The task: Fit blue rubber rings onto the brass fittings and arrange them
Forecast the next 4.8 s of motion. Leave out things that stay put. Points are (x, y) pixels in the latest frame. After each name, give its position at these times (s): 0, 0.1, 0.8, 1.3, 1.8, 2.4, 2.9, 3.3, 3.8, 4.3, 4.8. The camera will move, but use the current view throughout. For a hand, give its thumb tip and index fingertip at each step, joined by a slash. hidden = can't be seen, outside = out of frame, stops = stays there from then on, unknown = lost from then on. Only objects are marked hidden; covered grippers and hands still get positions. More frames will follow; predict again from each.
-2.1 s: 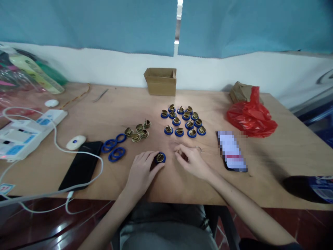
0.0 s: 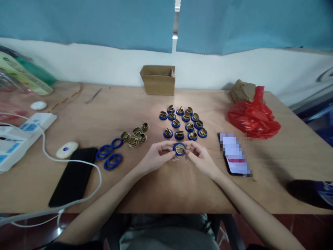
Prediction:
brass fitting with blue ring: (180, 149) (180, 149) (166, 143) (155, 136) (158, 120) stops
brass fitting: (142, 138) (142, 138) (142, 138) hidden hidden (142, 138) (155, 135) (180, 153) (179, 153) (176, 154) (175, 157)
left hand: (177, 153)/(180, 145) (177, 152)/(180, 144) (169, 146)/(169, 134) (157, 137)/(156, 130) (150, 131)/(154, 126) (146, 139)/(142, 136) (157, 139)/(156, 133) (180, 157)/(181, 148) (181, 157)/(180, 151) (177, 148)/(175, 152) (175, 152)/(175, 153)
right hand: (184, 150)/(181, 148) (184, 150)/(181, 148) (204, 134)/(200, 138) (201, 158)/(202, 154) (195, 155)/(196, 158) (187, 150)/(192, 156) (184, 151)/(188, 154) (188, 153)/(188, 153) (184, 155)/(187, 156) (180, 159)/(178, 161) (176, 163)/(177, 164)

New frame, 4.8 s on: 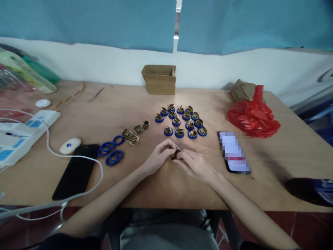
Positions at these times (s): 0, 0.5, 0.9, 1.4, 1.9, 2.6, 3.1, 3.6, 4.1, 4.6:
brass fitting: (175, 154) (175, 153) (175, 150) (174, 152) (171, 149) (171, 150) (168, 148) (158, 143) stops
left hand: (175, 149)/(175, 150) (177, 151)/(181, 152) (175, 146)/(181, 146) (178, 150)/(180, 147) (178, 156)/(178, 148) (172, 154)/(173, 150) (171, 150)/(168, 148) (160, 143)/(157, 140) (161, 141)/(156, 140) (126, 153)/(118, 147)
right hand: (176, 160)/(177, 161) (179, 161)/(176, 163) (180, 157)/(177, 153) (181, 153)/(182, 151) (191, 142)/(191, 148) (194, 159)/(193, 161) (194, 158)/(194, 160) (191, 166)/(195, 161) stops

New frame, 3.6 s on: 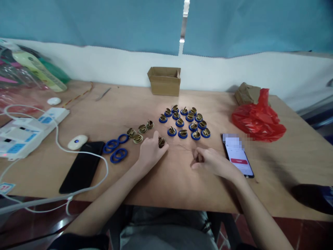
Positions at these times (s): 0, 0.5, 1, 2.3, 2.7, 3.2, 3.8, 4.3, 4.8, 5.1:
brass fitting: (161, 142) (162, 142) (163, 142) (162, 141) (162, 141) (177, 154) (176, 152) (179, 154) (178, 152) (178, 150)
blue rubber ring: (121, 154) (121, 154) (122, 154) (162, 140) (162, 141) (178, 154) (176, 151) (179, 152) (178, 151) (178, 149)
left hand: (163, 142)/(160, 140) (164, 141)/(159, 140) (130, 151)/(122, 145) (163, 143)/(161, 135) (164, 144)/(163, 138) (180, 160)/(177, 148) (180, 159)/(176, 147) (176, 154)/(180, 147) (175, 152)/(178, 145) (176, 156)/(177, 145)
right hand: (193, 167)/(197, 162) (191, 166)/(199, 161) (192, 165)/(199, 162) (192, 166)/(199, 162) (190, 163)/(195, 165) (188, 145)/(185, 149) (181, 151)/(179, 154) (183, 151)/(181, 155) (181, 152)/(179, 153) (181, 154)/(179, 151)

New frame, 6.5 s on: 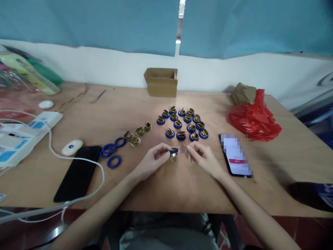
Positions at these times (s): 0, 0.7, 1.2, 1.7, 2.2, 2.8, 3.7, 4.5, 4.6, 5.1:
brass fitting: (173, 156) (169, 155) (172, 156) (171, 159) (174, 160) (170, 155) (154, 135) (153, 121) stops
blue rubber ring: (173, 151) (169, 153) (172, 154) (173, 158) (173, 159) (171, 155) (155, 136) (153, 123) stops
brass fitting: (147, 127) (147, 127) (147, 127) (147, 127) (147, 127) (147, 127) (147, 127) (142, 117) (150, 120) (184, 153)
left hand: (172, 153)/(172, 152) (172, 152)/(176, 153) (174, 154)/(178, 153) (174, 156)/(177, 157) (177, 168)/(178, 151) (174, 159)/(176, 147) (159, 140)/(153, 132) (145, 121)/(146, 116) (150, 124)/(153, 115) (184, 152)/(187, 148)

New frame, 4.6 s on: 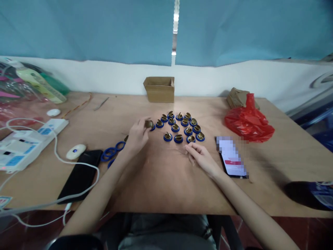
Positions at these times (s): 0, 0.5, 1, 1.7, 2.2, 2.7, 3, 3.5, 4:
brass fitting: (148, 124) (179, 154) (178, 155) (177, 155) (173, 157) (173, 158) (174, 156) (174, 156) (175, 152)
left hand: (148, 128)/(151, 120) (180, 153)/(183, 150) (178, 154)/(181, 153) (178, 154)/(181, 153) (175, 149)/(176, 154) (177, 154)/(178, 155) (177, 154)/(179, 154) (177, 154)/(179, 153) (175, 150)/(177, 149)
right hand: (184, 145)/(188, 154) (187, 147)/(189, 155) (185, 147)/(188, 155) (182, 154)/(183, 157) (175, 164)/(179, 168) (175, 165)/(175, 171) (176, 164)/(176, 169) (175, 164)/(175, 168) (179, 156)/(180, 155)

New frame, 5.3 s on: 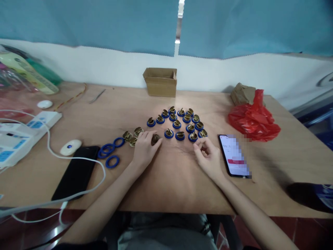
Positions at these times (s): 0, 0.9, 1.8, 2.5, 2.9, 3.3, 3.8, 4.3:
brass fitting: (155, 140) (156, 139) (157, 140) (156, 139) (156, 139) (158, 140) (175, 153) (177, 152)
blue rubber ring: (112, 162) (112, 162) (125, 155) (156, 138) (156, 139) (158, 140) (175, 153) (177, 151)
left hand: (160, 139)/(158, 132) (162, 140)/(152, 143) (130, 157)/(129, 146) (158, 140)/(158, 133) (158, 142)/(157, 134) (162, 143)/(159, 136) (179, 161)/(177, 148) (174, 155)/(177, 145)
right hand: (195, 145)/(196, 148) (193, 146)/(195, 149) (192, 147)/(193, 150) (190, 149)/(191, 152) (189, 149)/(190, 153) (188, 149)/(189, 152) (178, 154)/(175, 154) (181, 154)/(177, 151)

